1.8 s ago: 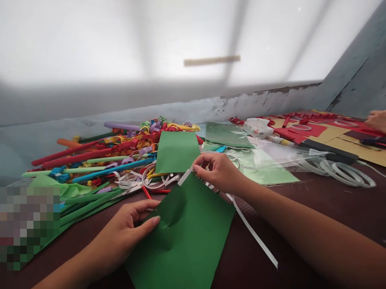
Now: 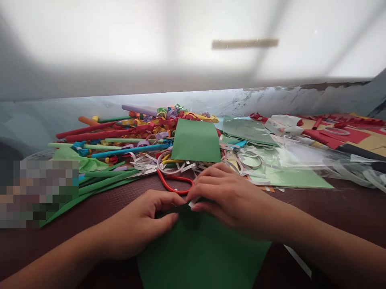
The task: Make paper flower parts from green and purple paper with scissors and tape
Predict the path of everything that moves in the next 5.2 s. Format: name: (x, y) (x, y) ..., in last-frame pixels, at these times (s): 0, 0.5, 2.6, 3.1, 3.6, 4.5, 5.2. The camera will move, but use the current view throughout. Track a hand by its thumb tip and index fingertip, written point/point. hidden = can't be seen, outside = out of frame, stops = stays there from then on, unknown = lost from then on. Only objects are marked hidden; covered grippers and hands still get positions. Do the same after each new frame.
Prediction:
large green paper sheet with taped edge: (204, 249) (196, 259) (204, 266) stops
white tape backing strip: (192, 204) (196, 215) (186, 229) stops
bunch of green, blue and pink paper strips: (96, 184) (96, 184) (96, 184) (105, 175) (88, 155) (62, 178) (27, 276)
paper flower with light green wrap: (80, 160) hidden hidden (73, 153) stops
left hand: (188, 214)/(202, 211) (116, 154)/(114, 172) unknown
right hand: (192, 206)/(188, 202) (184, 239)/(190, 221) (179, 228)/(188, 231) (179, 226)/(188, 231) (180, 227)/(187, 231) (182, 228)/(189, 230) (180, 221)/(189, 227)

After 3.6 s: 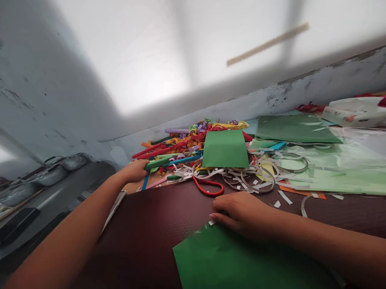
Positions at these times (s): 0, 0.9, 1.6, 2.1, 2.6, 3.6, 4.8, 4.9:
bunch of green, blue and pink paper strips: (152, 165) (143, 178) (150, 195) stops
rolled green paper stem: hidden hidden hidden hidden (153, 172) (158, 203) (162, 213) (162, 213)
red-handled scissors: (201, 183) (201, 183) (201, 183) (201, 183) (201, 183) (201, 183) (205, 175) (207, 173)
small green paper square: (225, 149) (225, 149) (225, 149) (225, 149) (225, 149) (225, 149) (218, 139) (216, 139)
left hand: (155, 173)/(154, 168) (146, 182)/(146, 171) (177, 179)/(177, 172) (157, 166)/(160, 167) (145, 195)/(150, 183) (169, 172)/(164, 166) (190, 176)/(199, 174) (194, 179)/(202, 178)
right hand: (212, 216)/(219, 222) (213, 216)/(220, 221) (211, 211)/(220, 218) (211, 206)/(218, 211) (212, 207)/(213, 209) (212, 208)/(212, 209) (213, 207)/(216, 209) (213, 208)/(216, 209)

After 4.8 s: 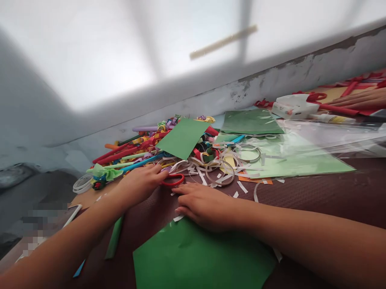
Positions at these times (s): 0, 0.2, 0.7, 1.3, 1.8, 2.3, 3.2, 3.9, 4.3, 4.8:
large green paper sheet with taped edge: (202, 255) (202, 255) (202, 255) (197, 239) (199, 236) (198, 229) (195, 223) (193, 222) (193, 221) (188, 221)
white tape backing strip: (179, 218) (179, 218) (179, 218) (180, 203) (185, 202) (188, 193) (180, 173) (181, 171) (184, 171) (183, 174)
red-handled scissors: (169, 179) (171, 176) (150, 171) (145, 181) (141, 188) stops
left hand: (155, 181)/(166, 177) (160, 183)/(169, 182) (133, 174)/(142, 177) (180, 202)/(181, 204) (185, 215)/(187, 219) (183, 202)/(187, 200) (186, 205)/(190, 201) (188, 204)/(189, 196) (183, 193)/(187, 187) (174, 189)/(183, 188)
right hand: (175, 213)/(180, 214) (174, 214)/(180, 214) (175, 215)/(178, 213) (176, 198)/(186, 201) (183, 196)/(196, 199) (184, 187)/(196, 187) (181, 193)/(175, 197) (185, 190)/(178, 195) (183, 189)/(180, 190) (178, 190)/(180, 186)

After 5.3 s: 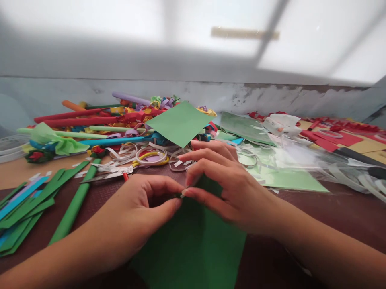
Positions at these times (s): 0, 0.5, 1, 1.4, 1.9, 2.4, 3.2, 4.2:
large green paper sheet with taped edge: (193, 237) (189, 239) (196, 221) (200, 226) (204, 226) (201, 223) (206, 229) (206, 231)
white tape backing strip: (183, 193) (191, 174) (200, 155) (186, 159) (188, 157) (184, 154) (180, 159) (181, 160)
left hand: (196, 203)/(200, 199) (194, 198)/(196, 200) (190, 189)/(183, 189) (196, 199)/(193, 179) (190, 192)/(187, 186) (192, 197)/(187, 185) (191, 202)/(191, 189) (192, 193)/(198, 190)
right hand: (185, 190)/(188, 185) (187, 188)/(191, 192) (195, 179)/(192, 181) (192, 186)/(180, 186) (192, 183)/(186, 185) (191, 188)/(182, 190) (188, 192)/(181, 192) (191, 191)/(187, 198)

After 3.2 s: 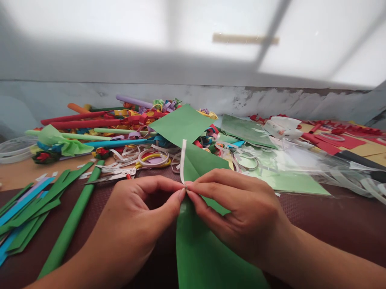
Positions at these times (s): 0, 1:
left hand: (194, 203)/(194, 190) (195, 194)/(200, 192)
right hand: (191, 193)/(184, 193) (194, 192)/(190, 199)

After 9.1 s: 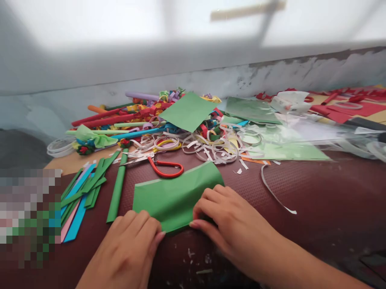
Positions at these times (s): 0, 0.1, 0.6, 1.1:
large green paper sheet with taped edge: (178, 199) (177, 200) (179, 204) (180, 209)
right hand: (192, 219)/(197, 225) (195, 214)/(203, 221) (203, 218)/(212, 228) (155, 175)/(167, 171)

